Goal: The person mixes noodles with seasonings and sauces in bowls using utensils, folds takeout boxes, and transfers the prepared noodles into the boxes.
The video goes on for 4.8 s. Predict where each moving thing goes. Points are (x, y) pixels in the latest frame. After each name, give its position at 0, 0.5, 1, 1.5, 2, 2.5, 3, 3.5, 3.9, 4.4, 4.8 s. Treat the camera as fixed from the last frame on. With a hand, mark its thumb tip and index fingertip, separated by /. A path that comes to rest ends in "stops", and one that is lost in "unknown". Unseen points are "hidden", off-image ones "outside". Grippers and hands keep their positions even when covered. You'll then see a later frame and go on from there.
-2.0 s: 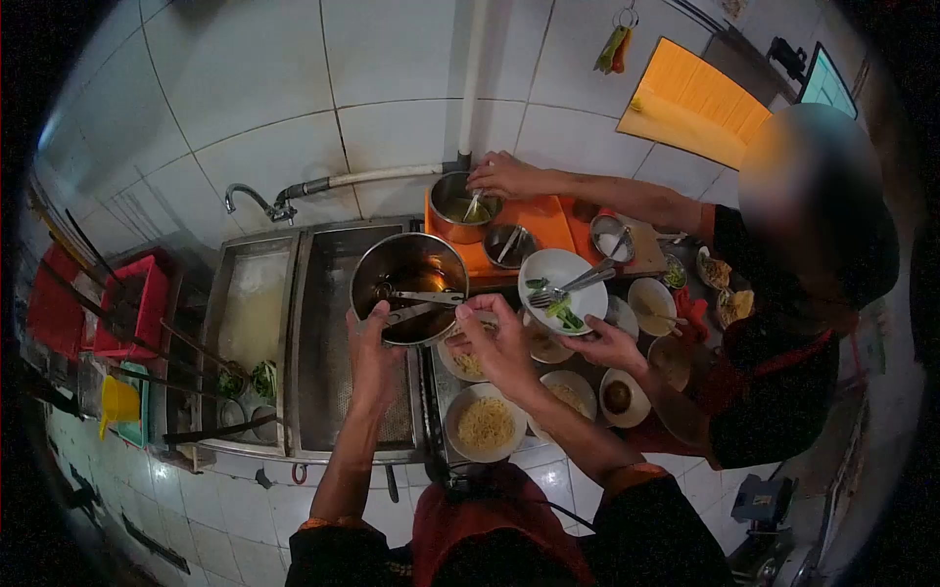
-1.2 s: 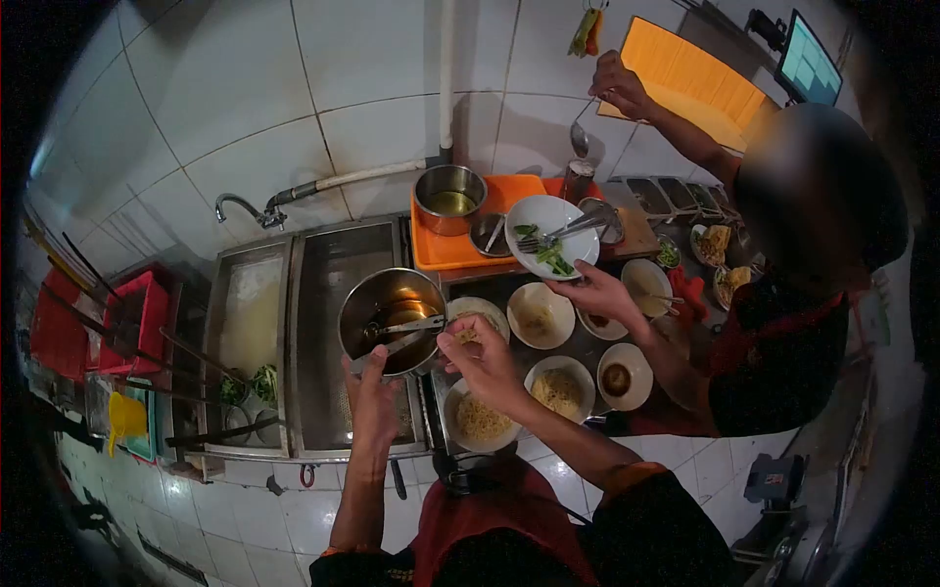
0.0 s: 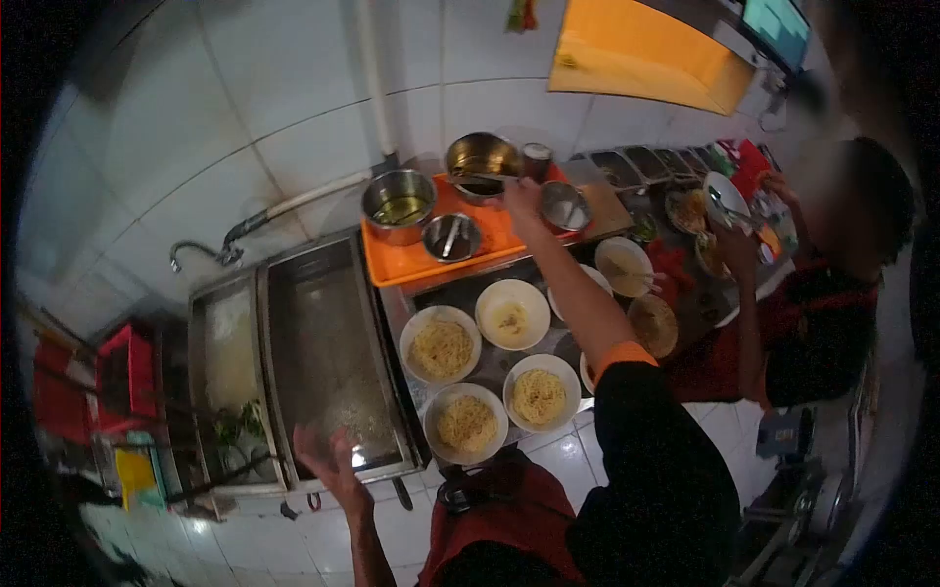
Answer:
steel pot of dark sauce: (483, 164) (470, 188) stops
metal fork: hidden (651, 268) (625, 270) (622, 272) (461, 318) (455, 313) (446, 322) (450, 329) (451, 320) (448, 312) (449, 309)
left hand: (339, 441)/(299, 424) (360, 446)/(323, 438) (453, 458)/(404, 451) (381, 539)/(353, 532) (387, 537)/(364, 530) (365, 466)/(361, 457) (391, 338)/(393, 341) (392, 341)/(396, 343) (383, 324)/(398, 324) (391, 341)/(399, 340) (394, 370)/(390, 365)
right hand: (505, 178)/(503, 183) (551, 200)/(550, 205) (631, 272)/(638, 270) (629, 259)/(622, 246) (486, 317)/(477, 314) (483, 321)/(475, 313) (467, 318)/(463, 318) (470, 339)/(461, 334) (472, 328)/(468, 324) (475, 316)/(465, 310) (480, 313)/(468, 309)

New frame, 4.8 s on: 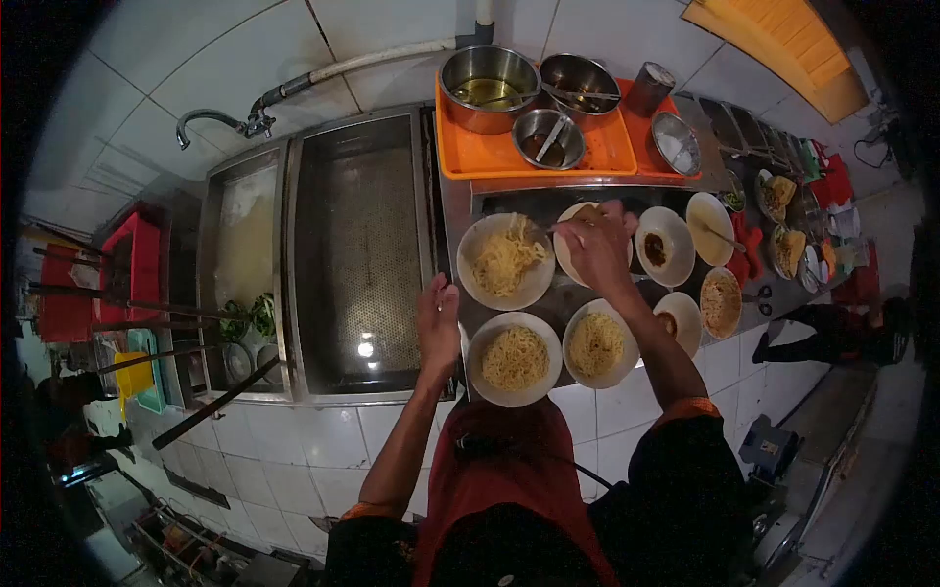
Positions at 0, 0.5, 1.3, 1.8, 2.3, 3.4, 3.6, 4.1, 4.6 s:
metal fork: (540, 229) (525, 249) (546, 338) (567, 332) (527, 351) (533, 329) (539, 336) (629, 322) (636, 329)
left hand: (451, 288)/(442, 277) (470, 285)/(465, 282) (472, 394)/(458, 371) (482, 405)/(469, 376) (455, 345)/(470, 329) (500, 408)/(475, 388) (475, 387)/(465, 364) (511, 412)/(507, 400) (606, 401)/(575, 379)
right hand: (568, 239)/(556, 231) (553, 240)/(546, 236) (584, 340)/(572, 333) (587, 346)/(580, 338) (537, 353)/(531, 347) (557, 328)/(550, 324) (550, 342)/(542, 342) (651, 337)/(643, 326) (651, 339)/(647, 332)

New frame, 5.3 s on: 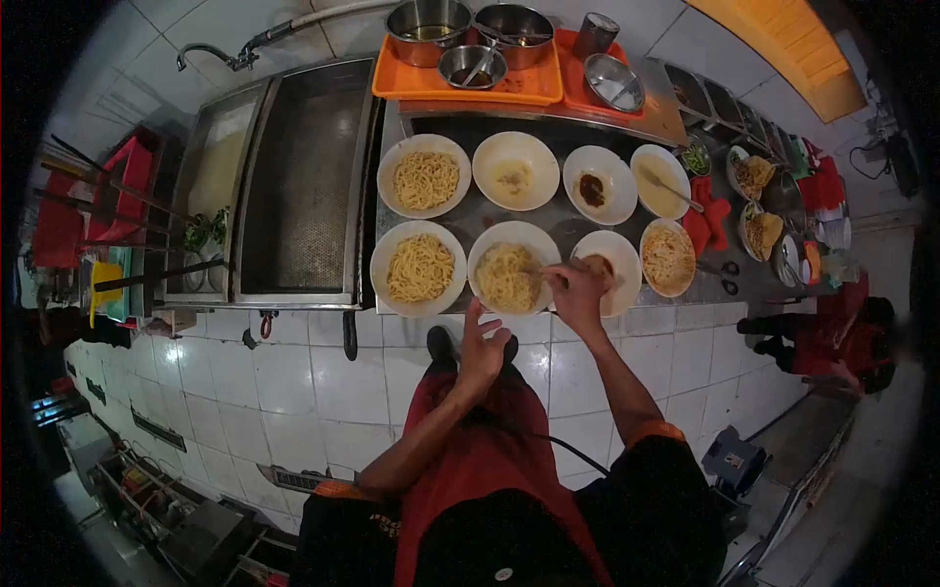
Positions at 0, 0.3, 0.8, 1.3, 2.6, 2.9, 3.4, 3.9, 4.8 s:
metal fork: (530, 271) (539, 269) (542, 274) (557, 261) (560, 257) (552, 260) (558, 261) (564, 242) (538, 285)
portion of yellow noodles: (507, 276) (503, 267) (508, 275) (517, 268) (522, 260) (512, 268) (517, 266) (513, 266) (512, 274)
left hand: (505, 332)/(477, 299) (491, 329)/(475, 303) (464, 301)/(463, 269) (465, 283)/(461, 279) (448, 361)/(445, 356) (446, 363)/(442, 360) (444, 370)/(442, 365) (491, 337)/(484, 304) (502, 340)/(486, 306)
right hand: (550, 281)/(545, 272) (551, 278)/(548, 269) (552, 282)/(547, 277) (579, 273)/(574, 264) (582, 272)/(575, 262) (566, 271)/(567, 264) (580, 277)/(580, 268) (580, 265)/(578, 258) (553, 295)/(545, 286)

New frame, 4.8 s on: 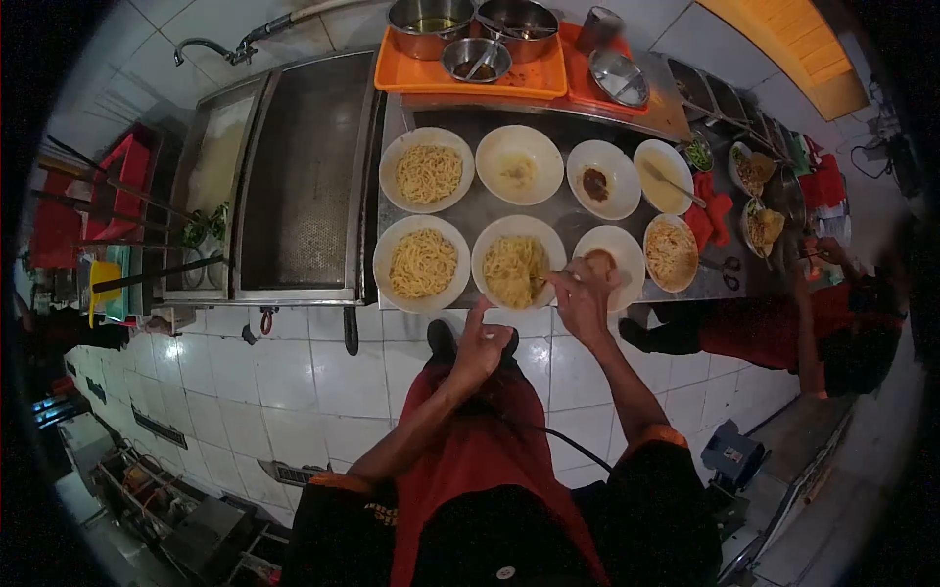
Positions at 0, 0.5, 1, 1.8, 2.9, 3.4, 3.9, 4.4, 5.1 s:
metal fork: (542, 280) (566, 250) (542, 261) (566, 257) (545, 234) (629, 187) (561, 279) (614, 300) (669, 215)
left hand: (506, 335)/(489, 301) (507, 331)/(486, 293) (508, 333)/(488, 294) (509, 333)/(490, 294) (507, 331)/(486, 293) (505, 332)/(487, 298) (496, 296)/(505, 296) (524, 293)/(513, 304) (520, 281)/(495, 243)
right hand: (557, 290)/(549, 280) (586, 265)/(576, 254) (565, 270)/(558, 261) (582, 270)/(581, 261) (577, 258)/(572, 240) (630, 231)/(623, 220) (584, 298)/(581, 293) (637, 319)/(632, 310) (677, 240)/(676, 232)

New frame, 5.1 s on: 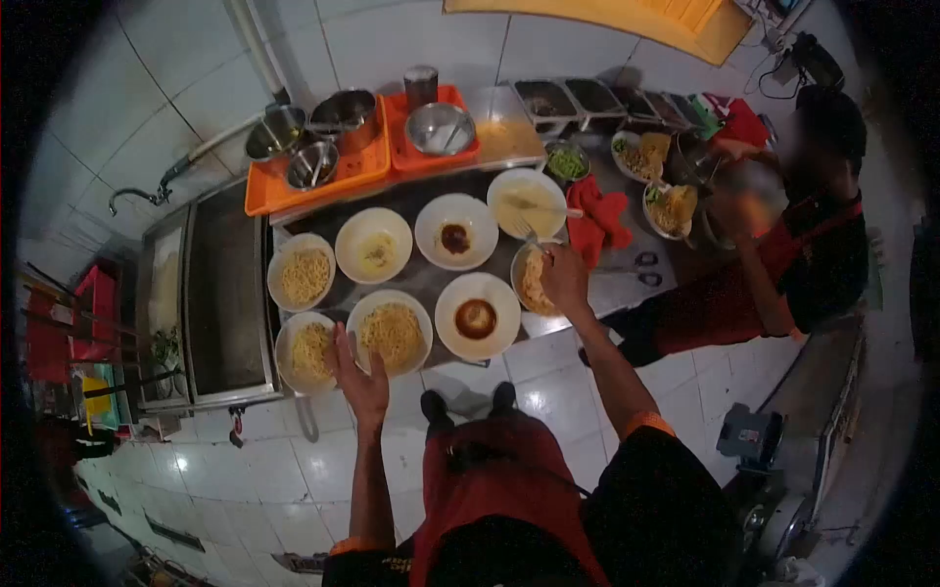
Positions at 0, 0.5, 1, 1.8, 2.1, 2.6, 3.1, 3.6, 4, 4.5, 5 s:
metal fork: (533, 241) hidden hidden hidden hidden hidden (513, 213) hidden hidden hidden hidden
white bowl of seasoned noodles: hidden hidden hidden hidden hidden hidden hidden (593, 316) (561, 445) (451, 439) (342, 395)
long metal fork: hidden hidden hidden hidden hidden hidden hidden (607, 314) (588, 439) (464, 427) (380, 368)
left hand: (374, 352)/(340, 325) (479, 376)/(476, 358) (485, 508)/(481, 470) (478, 549)/(473, 529) (463, 538)/(462, 520) (477, 553)/(475, 538) (508, 557)/(504, 548) (487, 527)/(485, 520) (520, 474)/(512, 452) (403, 469)/(419, 434) (289, 405)/(323, 375)
right hand: (543, 263)/(541, 255) (558, 312)/(552, 284) (623, 396)/(622, 387) (616, 443)/(623, 450) (612, 444)/(619, 448) (614, 387)/(610, 389) (568, 292)/(555, 292) (599, 327)/(590, 325) (585, 460)/(571, 448) (503, 437)/(487, 427) (396, 362)/(397, 356)

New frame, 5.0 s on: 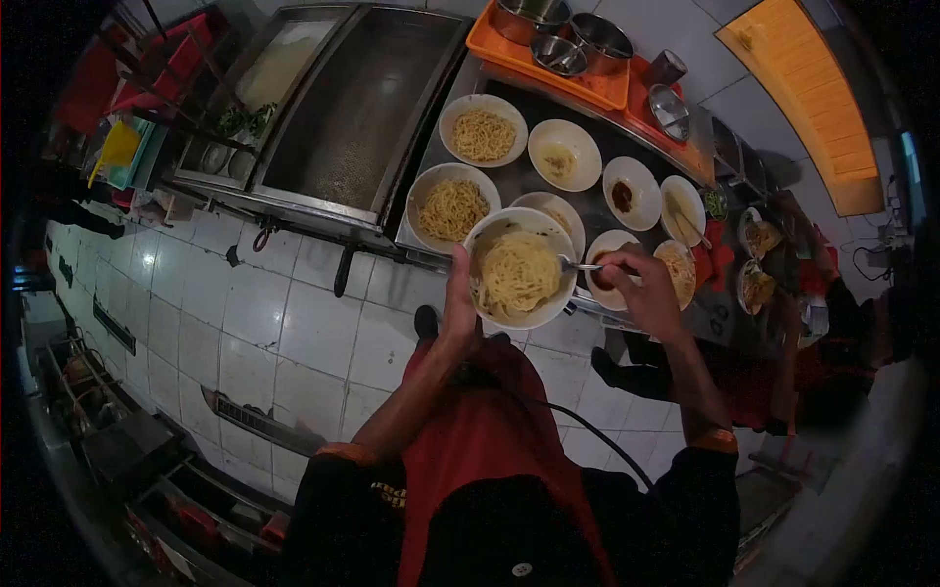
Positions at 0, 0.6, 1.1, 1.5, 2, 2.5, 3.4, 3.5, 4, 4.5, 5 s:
metal fork: hidden hidden hidden hidden hidden (680, 241) (580, 115) (592, 106) (524, 154) (521, 221) (517, 225)
white bowl of seasoned noodles: (519, 269) (519, 232) (501, 234) (420, 240) (341, 313) (351, 269) (287, 261) (291, 260) (293, 269) stops
long metal fork: (582, 266) (634, 188) (534, 211) (439, 237) (378, 311) (390, 278) (331, 275) (334, 272) (339, 282) stops
portion of yellow noodles: (482, 134) (482, 134) (482, 134) (482, 134) (482, 134) (482, 134) (490, 94) (500, 82) (473, 128) stops
left hand: (454, 247)/(494, 238) (457, 212)/(487, 210) (434, 215)/(471, 209) (358, 235)/(406, 223) (291, 326)/(311, 294) (296, 277)/(323, 248) (232, 263)/(264, 242) (234, 261)/(266, 240) (235, 274)/(264, 255) stops
right hand: (608, 270)/(606, 265) (680, 220)/(671, 202) (621, 234)/(607, 200) (498, 267)/(481, 238) (663, 191)/(664, 186) (685, 246)/(689, 252) (561, 90)/(561, 92) (574, 78)/(573, 80) (525, 149)/(517, 136) (510, 206)/(505, 193) (509, 208)/(509, 206)

